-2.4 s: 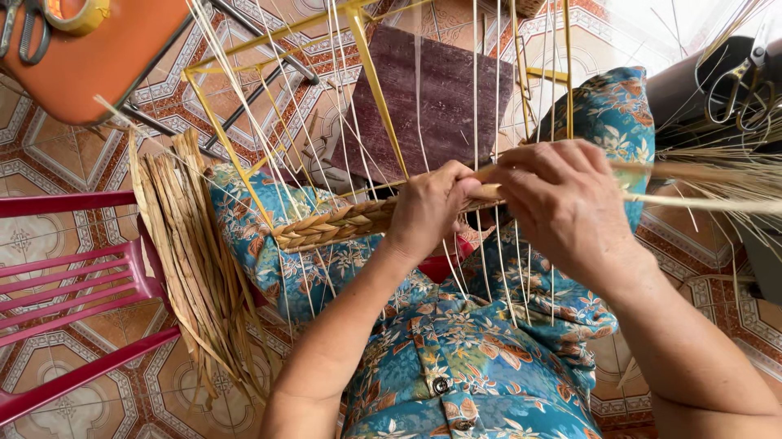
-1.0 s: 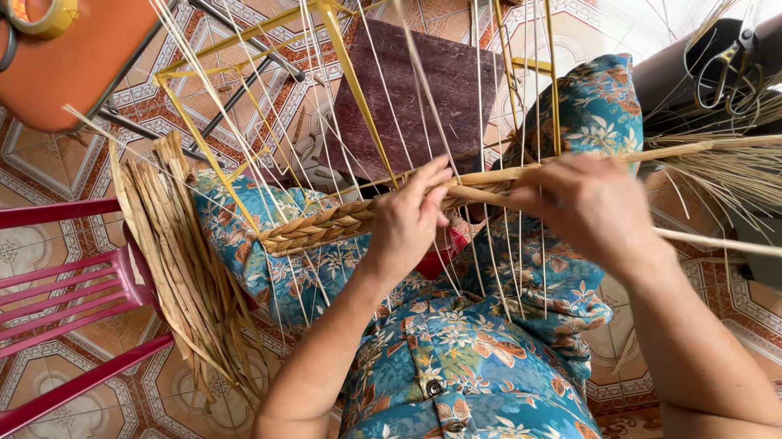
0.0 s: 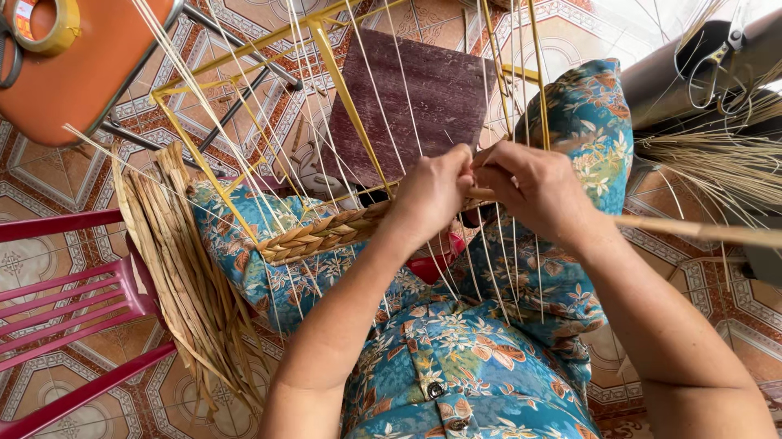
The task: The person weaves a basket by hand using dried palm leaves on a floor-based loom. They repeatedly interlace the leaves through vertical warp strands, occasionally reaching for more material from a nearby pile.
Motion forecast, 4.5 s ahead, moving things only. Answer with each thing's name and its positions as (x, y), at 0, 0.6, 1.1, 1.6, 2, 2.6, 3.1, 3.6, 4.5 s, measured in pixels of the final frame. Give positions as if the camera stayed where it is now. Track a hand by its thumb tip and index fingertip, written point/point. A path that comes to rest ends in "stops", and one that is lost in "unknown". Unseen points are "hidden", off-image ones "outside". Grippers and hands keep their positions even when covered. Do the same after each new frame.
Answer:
yellow wire basket frame with woven band: (374, 161) (366, 158) (369, 170) (371, 167) (370, 167) (369, 169) (377, 169) (357, 167) (370, 169)
left hand: (467, 173)/(469, 176) (444, 168)/(445, 154) (474, 169)/(469, 172) (480, 166)/(480, 169) (474, 160)/(482, 159) (502, 170)/(497, 168) (495, 164)/(492, 162) (487, 163)/(492, 160) (511, 162)/(505, 159)
right hand: (482, 172)/(489, 167) (531, 186)/(544, 168) (503, 179)/(499, 171) (491, 177)/(497, 168) (534, 177)/(558, 170) (532, 179)/(535, 165) (523, 164)/(532, 160) (517, 171)/(542, 166) (531, 167)/(530, 158)

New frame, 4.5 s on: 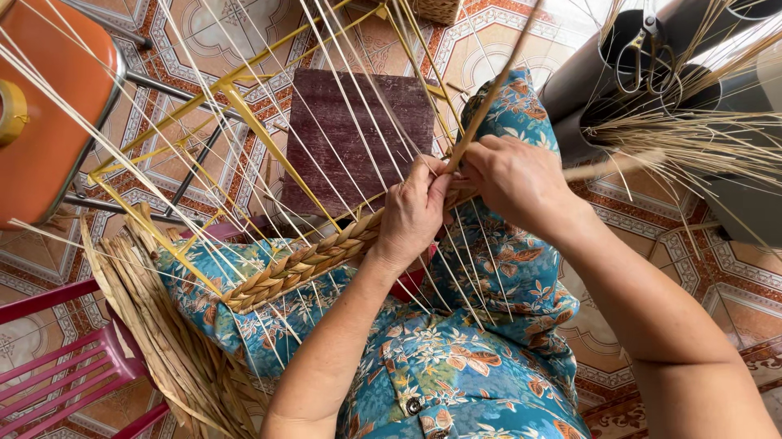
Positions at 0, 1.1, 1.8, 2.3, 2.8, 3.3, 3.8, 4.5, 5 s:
left hand: (449, 171)/(444, 170) (430, 168)/(426, 147) (456, 159)/(452, 163) (460, 154)/(461, 150) (380, 204)/(387, 194) (360, 239)/(365, 228) (355, 240)/(359, 227) stops
right hand: (467, 173)/(465, 165) (499, 184)/(516, 175) (484, 129)/(467, 113) (522, 106)/(510, 97) (542, 203)/(530, 201) (702, 149)/(709, 134) (722, 171)/(718, 164) (761, 192)/(764, 187) (777, 185)/(774, 184)

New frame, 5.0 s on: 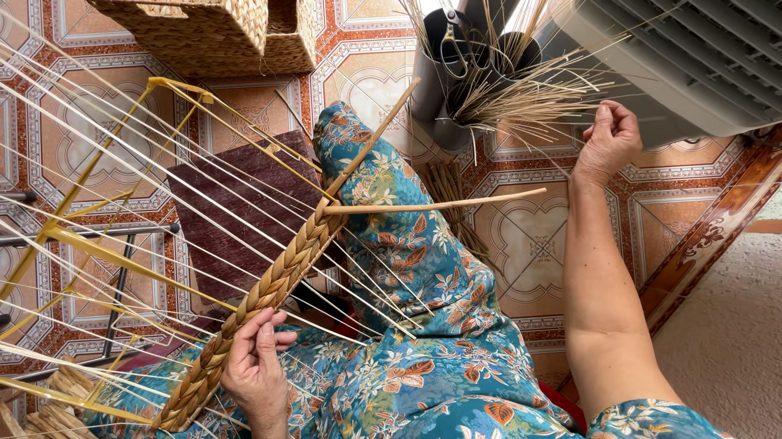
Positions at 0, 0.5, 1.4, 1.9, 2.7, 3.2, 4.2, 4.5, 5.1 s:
yellow wire basket frame with woven band: (210, 295) (211, 292) (202, 295) (192, 309) (192, 309) (192, 309) (215, 309) stops
thin pale reed strand: (565, 112) (580, 107) (370, 248) (282, 359) (280, 330) (297, 285) (443, 168) (418, 161) (344, 194)
left hand: (268, 324)/(268, 310) (272, 323)/(271, 309) (201, 388)/(208, 364) (217, 359)/(226, 329) (135, 382)/(158, 358) (131, 338)/(143, 320) (327, 205)/(321, 180) (327, 199)/(321, 188) (333, 203)/(333, 163)
right hand: (603, 105)/(601, 105) (647, 99)/(644, 96) (384, 211)/(369, 210) (312, 365)/(300, 365) (337, 337)/(342, 335) (361, 246)/(360, 248) (573, 119)/(563, 135) (456, 130)/(461, 131) (339, 194)/(348, 180)

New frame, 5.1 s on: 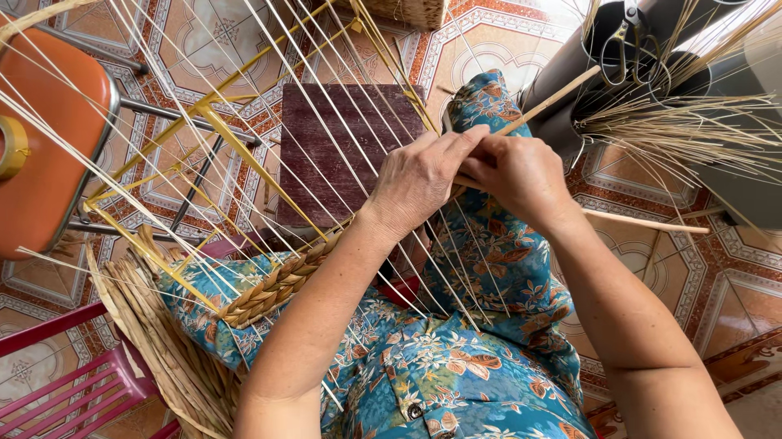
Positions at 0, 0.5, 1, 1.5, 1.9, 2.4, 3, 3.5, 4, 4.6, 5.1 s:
yellow wire basket frame with woven band: (303, 215) (302, 215) (302, 215) (301, 214) (306, 213) (302, 213) (303, 215) (301, 214) (302, 212) (314, 211) (356, 208)
left hand: (458, 163)/(481, 124) (471, 162)/(464, 143) (450, 164)/(441, 153) (436, 171)/(432, 157) (424, 146)/(417, 143) (423, 156)/(409, 156) (418, 200)/(412, 175) (418, 215)/(425, 207) (432, 157)/(430, 157) (388, 230)/(390, 211) (146, 351)/(147, 343)
right hand: (462, 158)/(474, 147) (468, 170)/(482, 157) (471, 153)/(479, 151) (448, 150)/(446, 142) (459, 163)/(438, 117) (439, 148)/(450, 137) (461, 134)/(447, 123) (428, 168)/(422, 157) (438, 151)/(438, 145) (441, 159)/(443, 155) (509, 167)/(498, 169)

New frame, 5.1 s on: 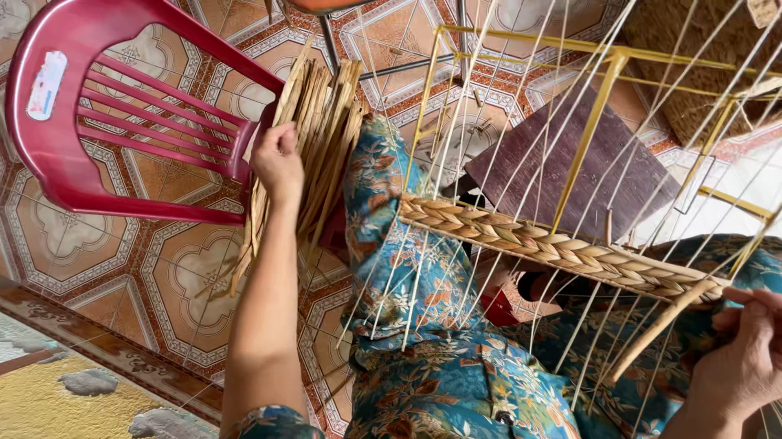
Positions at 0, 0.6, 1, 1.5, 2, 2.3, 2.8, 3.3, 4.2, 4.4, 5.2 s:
yellow wire basket frame with woven band: (566, 201) (572, 200) (577, 194) (556, 176) stops
long dried palm leaf strip: (276, 134) (260, 160) (264, 159) (435, 275) (514, 319) (538, 314) (565, 273) (514, 293) (490, 261) (452, 251) (465, 228)
left hand: (293, 131)/(297, 126) (263, 157)/(257, 156) (264, 153)/(265, 154) (416, 283)/(431, 294) (515, 330)/(508, 304) (553, 343)/(513, 326) (449, 280)/(456, 272) (468, 335)/(497, 328) (402, 227)/(404, 227) (324, 185)/(315, 181) (328, 182)/(333, 172)
right hand: (757, 307)/(750, 300) (767, 302)/(756, 297) (768, 292)/(753, 287) (579, 271)/(598, 247) (535, 356)/(559, 357) (538, 321)/(553, 325) (767, 308)/(781, 289) (553, 297)/(545, 276) (570, 327)/(585, 321) (592, 335)/(594, 337) (595, 293)/(610, 263)

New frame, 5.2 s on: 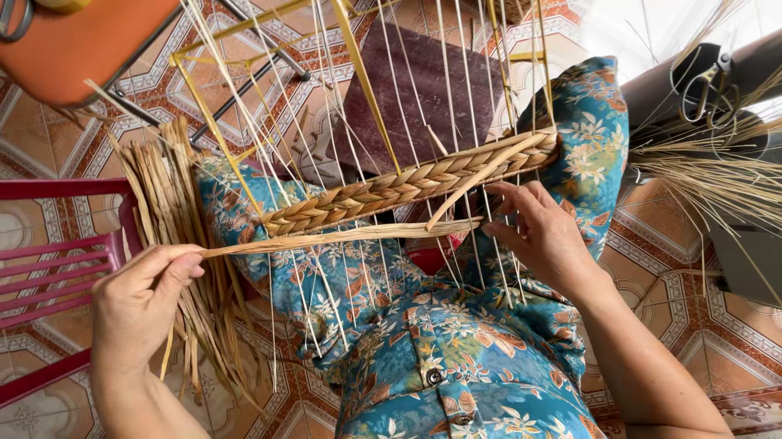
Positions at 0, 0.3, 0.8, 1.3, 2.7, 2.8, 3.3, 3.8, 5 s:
long dried palm leaf strip: (342, 237) (315, 245) (301, 258) (295, 277) (350, 208) (359, 212) (353, 217) (367, 238) (355, 259)
left hand: (191, 261)/(193, 249) (138, 301)/(149, 291) (126, 305)/(112, 279) (389, 225)/(399, 209) (511, 161)/(513, 153) (523, 154)/(522, 148) (525, 155)/(517, 146) (527, 209)/(511, 162) (514, 156)/(510, 150)
right hand: (487, 233)/(486, 200) (466, 230)/(475, 196) (447, 227)/(445, 212) (495, 217)/(491, 194) (545, 151)/(549, 153) (546, 151)/(549, 152) (543, 164)/(548, 162) (527, 126)/(530, 125) (513, 141)/(512, 139)

